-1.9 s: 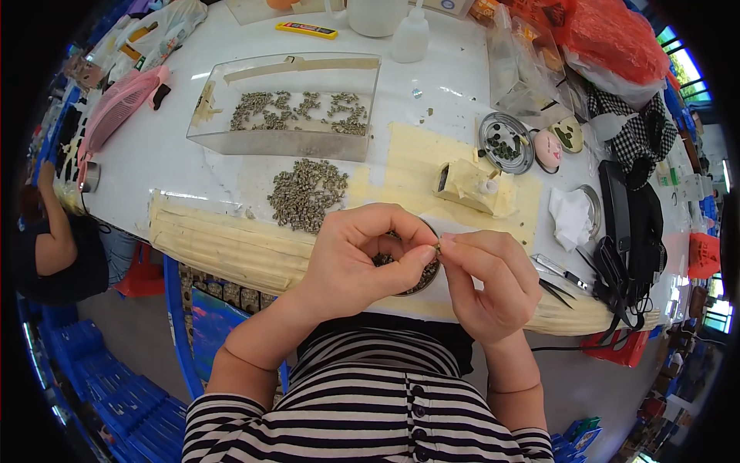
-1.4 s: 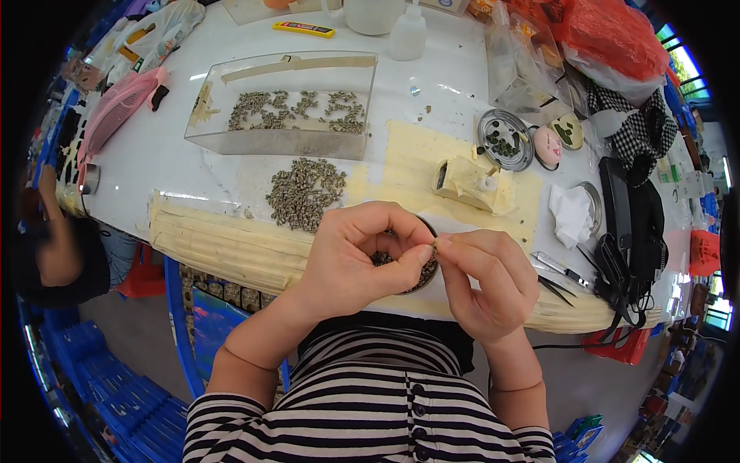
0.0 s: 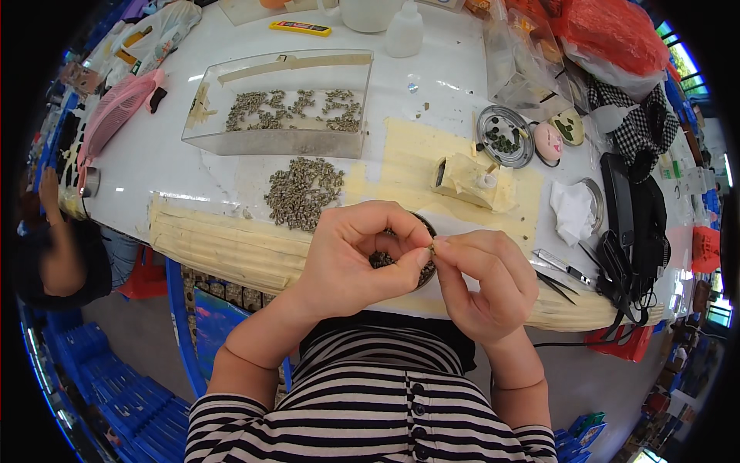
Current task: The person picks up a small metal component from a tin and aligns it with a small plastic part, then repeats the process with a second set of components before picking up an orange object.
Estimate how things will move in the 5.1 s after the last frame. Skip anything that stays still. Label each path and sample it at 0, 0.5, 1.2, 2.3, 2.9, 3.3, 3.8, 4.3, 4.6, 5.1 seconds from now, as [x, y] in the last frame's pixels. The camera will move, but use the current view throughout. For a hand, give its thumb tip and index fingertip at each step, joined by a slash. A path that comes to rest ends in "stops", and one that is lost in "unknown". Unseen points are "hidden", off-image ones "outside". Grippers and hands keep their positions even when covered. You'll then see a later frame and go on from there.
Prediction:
small metal component: [432, 247] [442, 237] [441, 240] [441, 240] [448, 242] [446, 240] [457, 251] hidden hidden hidden
right hand: [438, 250]/[441, 243] [441, 243]/[453, 232] [443, 244]/[452, 237] [447, 245]/[450, 232] [448, 250]/[457, 239] [447, 252]/[452, 238] [550, 243]/[547, 231] [548, 262]/[549, 255] stops

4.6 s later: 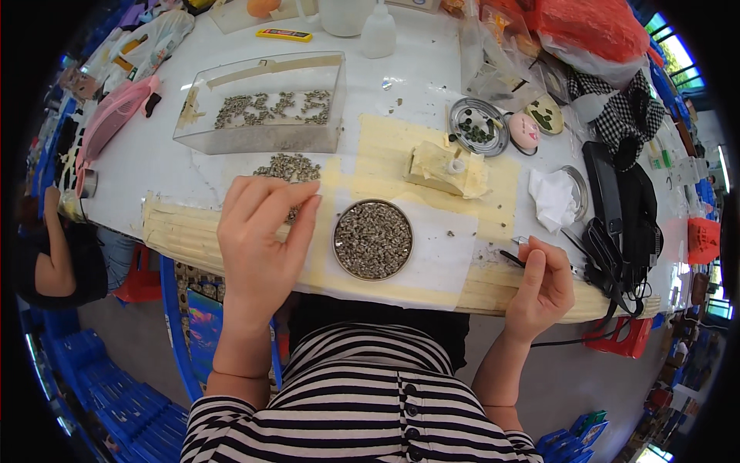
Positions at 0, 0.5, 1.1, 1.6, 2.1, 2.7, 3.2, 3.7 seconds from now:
left hand: [306, 200]/[309, 188] [310, 218]/[308, 201] [303, 217]/[303, 210] [320, 194]/[314, 188] [362, 219]/[351, 177] [333, 199]/[303, 152] [331, 208]/[300, 161] [332, 214]/[301, 161]
right hand: [533, 250]/[529, 241] [530, 246]/[526, 239] [505, 252]/[505, 244] [398, 234]/[399, 220] [400, 232]/[401, 221] [412, 232]/[414, 222] [393, 231]/[396, 222] [396, 229]/[397, 222]

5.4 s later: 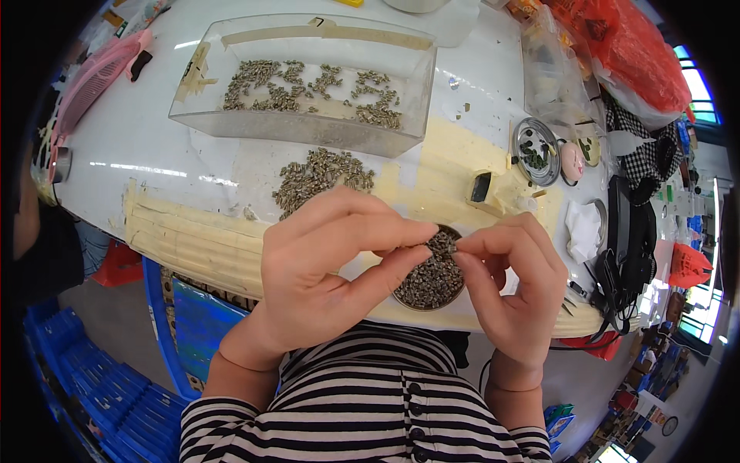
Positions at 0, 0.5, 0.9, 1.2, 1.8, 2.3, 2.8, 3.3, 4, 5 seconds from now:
small metal component: hidden [446, 269] [443, 270] [437, 273] [440, 271] [429, 254] [430, 248] [428, 247] [429, 247] [442, 272]
left hand: [408, 254]/[419, 222] [427, 282]/[448, 258] [429, 285]/[444, 264] [428, 283]/[439, 264] [422, 285]/[434, 266] [420, 270]/[428, 248] [418, 262]/[431, 238] [416, 259]/[430, 235] [415, 267]/[425, 239] [427, 275]/[444, 260]
right hand: [459, 255]/[467, 247] [444, 269]/[456, 262] [444, 270]/[456, 259] [445, 276]/[449, 266] [448, 281]/[452, 266] [483, 259]/[499, 253] [461, 261]/[468, 250] [462, 254]/[470, 252] [449, 256]/[454, 246] [475, 278]/[491, 274]

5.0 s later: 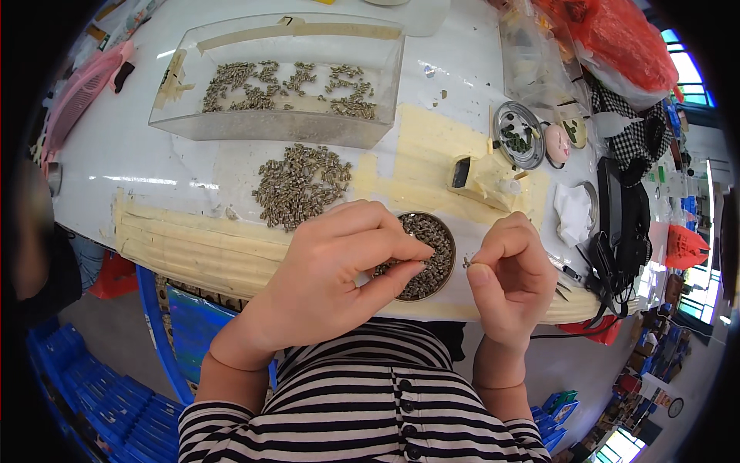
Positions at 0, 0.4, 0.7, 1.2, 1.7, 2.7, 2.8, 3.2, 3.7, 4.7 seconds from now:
small metal component: [425, 262] [417, 254] [417, 252] [414, 251] [415, 249] [420, 257] [418, 256] [416, 253] [419, 253] hidden
small metal pin piece: [466, 263] [492, 266] [493, 265] [490, 254] [476, 260] [424, 262] [423, 262] hidden hidden hidden
left hand: [411, 266]/[426, 250] [402, 265]/[418, 248] [402, 259]/[417, 241] [401, 258]/[416, 240] [400, 258]/[415, 241] [402, 265]/[419, 246] [401, 263]/[420, 243] [399, 259]/[419, 242] [401, 262]/[418, 245] [405, 325]/[419, 314]
right hand: [460, 267]/[476, 261] [502, 257]/[495, 258] [508, 256]/[499, 258] [503, 254]/[488, 228] [477, 271]/[483, 245] [429, 273]/[431, 252] [428, 276]/[429, 255] [432, 275]/[427, 254] [439, 273]/[434, 252] [433, 329]/[428, 320]

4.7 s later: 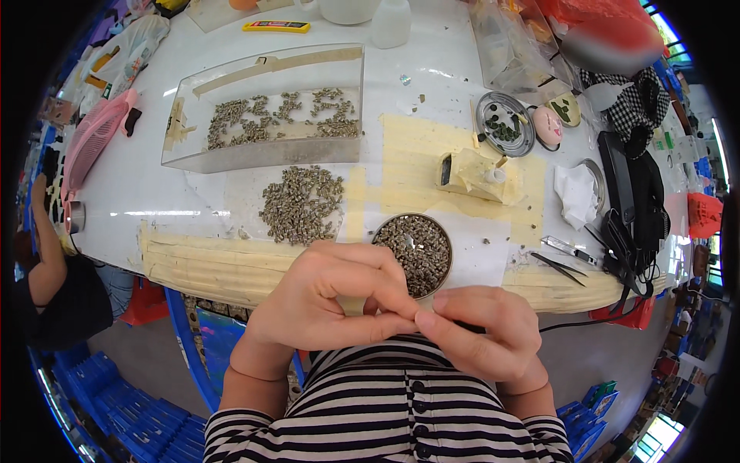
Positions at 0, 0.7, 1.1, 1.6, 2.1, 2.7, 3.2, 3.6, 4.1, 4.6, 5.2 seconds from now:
small metal component: hidden [413, 327] [413, 282] [426, 275] [414, 262] [421, 246] [423, 246] [428, 257] [424, 249] [421, 271] hidden
left hand: [403, 322]/[413, 310] [398, 335]/[412, 315] [402, 288]/[414, 270] [408, 291]/[412, 271] [399, 273]/[402, 257] [401, 251]/[415, 236] [405, 254]/[416, 240] [409, 260]/[422, 250] [405, 255]/[416, 242] [404, 273]/[415, 260] [351, 234]/[355, 218]
right hand: [433, 324]/[420, 314] [425, 335]/[421, 325] [462, 295]/[468, 284] [430, 283]/[433, 266] [419, 270]/[420, 250] [429, 264]/[424, 237] [433, 265]/[422, 237] [430, 263]/[426, 250] [430, 262]/[435, 238] [466, 266]/[473, 242] [458, 267]/[465, 249]

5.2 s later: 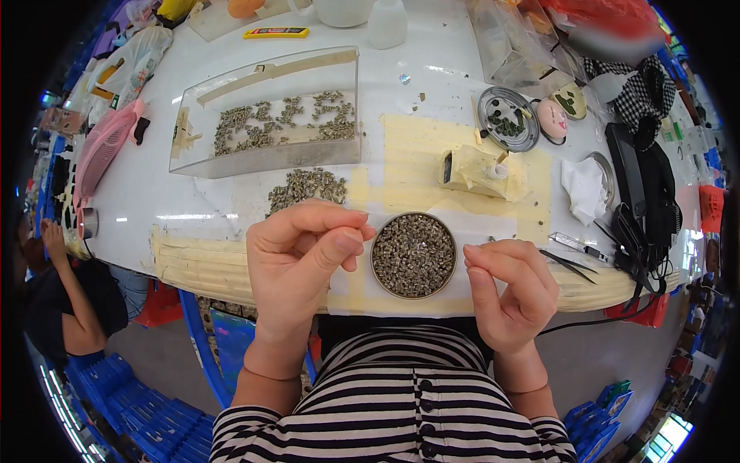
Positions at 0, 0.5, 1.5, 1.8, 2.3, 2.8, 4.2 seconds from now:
round tin of metal components: [414, 255] [414, 255] [567, 238] [589, 183] [589, 131] [592, 154] [599, 155]
crumpled white tissue: [583, 189] [583, 189] [583, 189] [583, 189] [583, 189] [583, 189] [576, 213]
left hand: [354, 233]/[357, 218] [331, 213]/[336, 193] [324, 219]/[330, 201] [323, 215]/[329, 199] [327, 214]/[334, 199] [329, 218]/[333, 204] [325, 207]/[329, 190]
right hand: [464, 266]/[470, 247] [415, 305]/[453, 209] [535, 266]/[603, 200] [571, 202]/[616, 155] [582, 146]/[605, 109] [582, 168]/[612, 128] [579, 230]/[582, 210]

